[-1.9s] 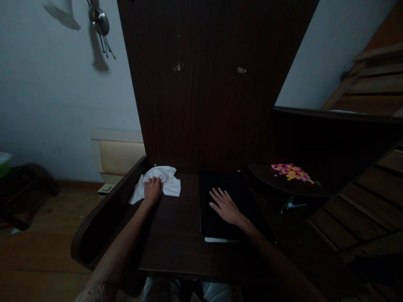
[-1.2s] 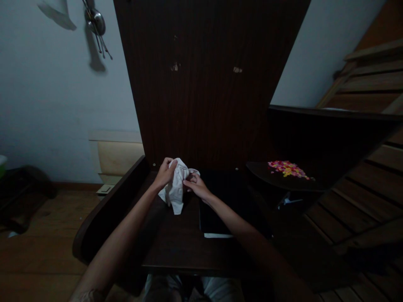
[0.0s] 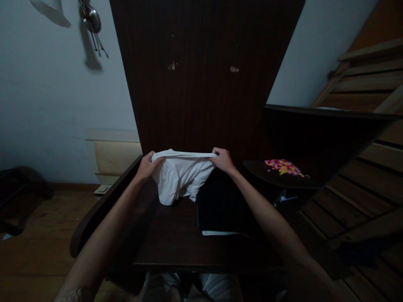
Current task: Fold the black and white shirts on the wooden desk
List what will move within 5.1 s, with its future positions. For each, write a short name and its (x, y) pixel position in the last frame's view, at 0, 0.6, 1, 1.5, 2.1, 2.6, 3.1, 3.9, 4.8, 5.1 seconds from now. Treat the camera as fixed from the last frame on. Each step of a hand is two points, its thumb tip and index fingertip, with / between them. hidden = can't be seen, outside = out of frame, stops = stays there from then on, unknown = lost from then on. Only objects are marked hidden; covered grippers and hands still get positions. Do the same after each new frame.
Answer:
white T-shirt: (181, 174) (195, 189) (209, 178) (199, 180) (198, 196) (194, 185) (194, 176) (190, 176) (188, 195) (188, 207)
left hand: (165, 158)/(158, 162) (190, 163)/(192, 167) (189, 186)/(192, 176) (171, 174)/(169, 175) (187, 203)/(187, 196) (172, 174)/(174, 177) (163, 173)/(163, 164) (157, 158)/(157, 159) (185, 184)/(180, 188) (203, 190)/(196, 179)
right hand: (209, 157)/(213, 158) (197, 176)/(196, 170) (218, 162)/(215, 164) (222, 166)/(223, 166) (226, 177)/(225, 177) (227, 164)/(225, 164) (233, 154)/(233, 157) (230, 153)/(229, 158) (221, 154)/(216, 154) (213, 147)/(210, 150)

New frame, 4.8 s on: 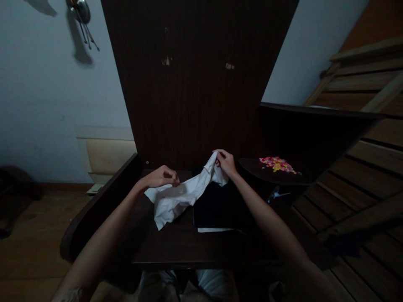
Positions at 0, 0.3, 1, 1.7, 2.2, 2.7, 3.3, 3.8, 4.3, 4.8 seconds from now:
white T-shirt: (184, 193) (184, 205) (187, 183) (182, 169) (181, 166) (183, 177) (184, 198) (186, 200) (190, 202) (186, 198)
left hand: (180, 182)/(175, 186) (199, 187)/(192, 177) (201, 197)/(196, 183) (144, 149)/(146, 149) (140, 140)/(139, 145) unknown
right hand: (216, 152)/(212, 152) (209, 145)/(205, 148) (209, 140)/(206, 144) (223, 142)/(220, 145) (222, 139)/(220, 142) (202, 158)/(202, 161) (183, 164)/(178, 146) (190, 147)/(191, 150) (200, 144)/(202, 148) (207, 150)/(209, 153)

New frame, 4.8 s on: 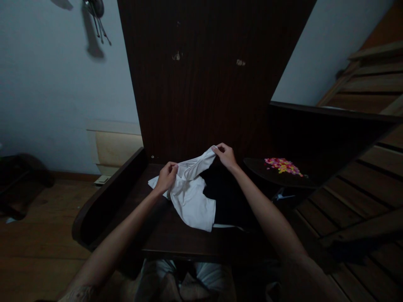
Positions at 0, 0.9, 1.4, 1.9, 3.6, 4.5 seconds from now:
white T-shirt: (189, 193) (195, 190) (196, 188) (188, 155) (185, 157) (188, 178)
left hand: (178, 166)/(178, 168) (191, 191)/(184, 186) (185, 182)/(184, 184) unknown
right hand: (212, 147)/(214, 151) (214, 139)/(219, 145) (226, 130)/(229, 137) (221, 138)/(228, 133) (240, 128)/(238, 130) (230, 160)/(232, 163)

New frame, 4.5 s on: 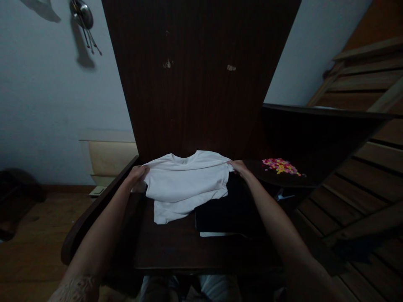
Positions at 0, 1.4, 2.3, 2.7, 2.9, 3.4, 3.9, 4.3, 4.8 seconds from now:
white T-shirt: (186, 185) (184, 186) (191, 211) (192, 211) (192, 210) (191, 212) (192, 214) (195, 209) (194, 213)
left hand: (148, 168)/(147, 166) (147, 190)/(144, 186) (145, 194)/(138, 191) (142, 184)/(142, 188) (139, 177)/(140, 184) (142, 185)/(140, 190) (139, 182)/(139, 187) (138, 179)/(138, 179) (162, 180)/(161, 174)
right hand: (228, 163)/(229, 166) (225, 165)/(228, 169) (225, 195)/(225, 193) (230, 193)/(232, 191) (228, 192)/(234, 193) (199, 184)/(198, 186) (160, 190)/(160, 182) (154, 193)/(154, 182) (167, 173)/(168, 174)

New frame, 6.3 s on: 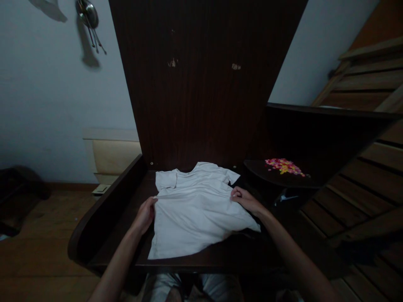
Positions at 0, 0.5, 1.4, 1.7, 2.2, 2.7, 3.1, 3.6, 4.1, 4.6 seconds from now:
right hand: (229, 198)/(232, 196) (240, 205)/(242, 206) (234, 200)/(235, 199) (235, 200)/(236, 199) (228, 175)/(234, 174) (228, 176)/(227, 170) (232, 169)/(230, 161) (244, 160)/(244, 146) (230, 181)/(230, 175) (232, 179)/(236, 185)

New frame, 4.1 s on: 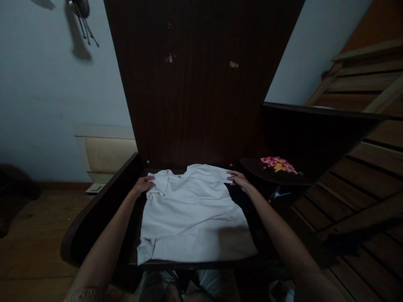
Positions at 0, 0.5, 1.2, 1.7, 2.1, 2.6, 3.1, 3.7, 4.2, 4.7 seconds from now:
left hand: (155, 186)/(155, 180) (148, 191)/(143, 194) (150, 212)/(143, 198) (137, 213)/(136, 203) (164, 212)/(166, 209) (164, 203)/(163, 207) (179, 175)/(183, 176) (180, 170)/(180, 170) (186, 171)/(186, 175) (198, 167)/(197, 169)
right hand: (227, 180)/(227, 174) (229, 178)/(233, 184) (230, 209)/(225, 193) (224, 202)/(223, 202) (217, 196)/(218, 193) (223, 195)/(226, 195) (225, 177)/(229, 174) (225, 173)/(227, 172) (227, 171)/(230, 166) (211, 172)/(211, 172)

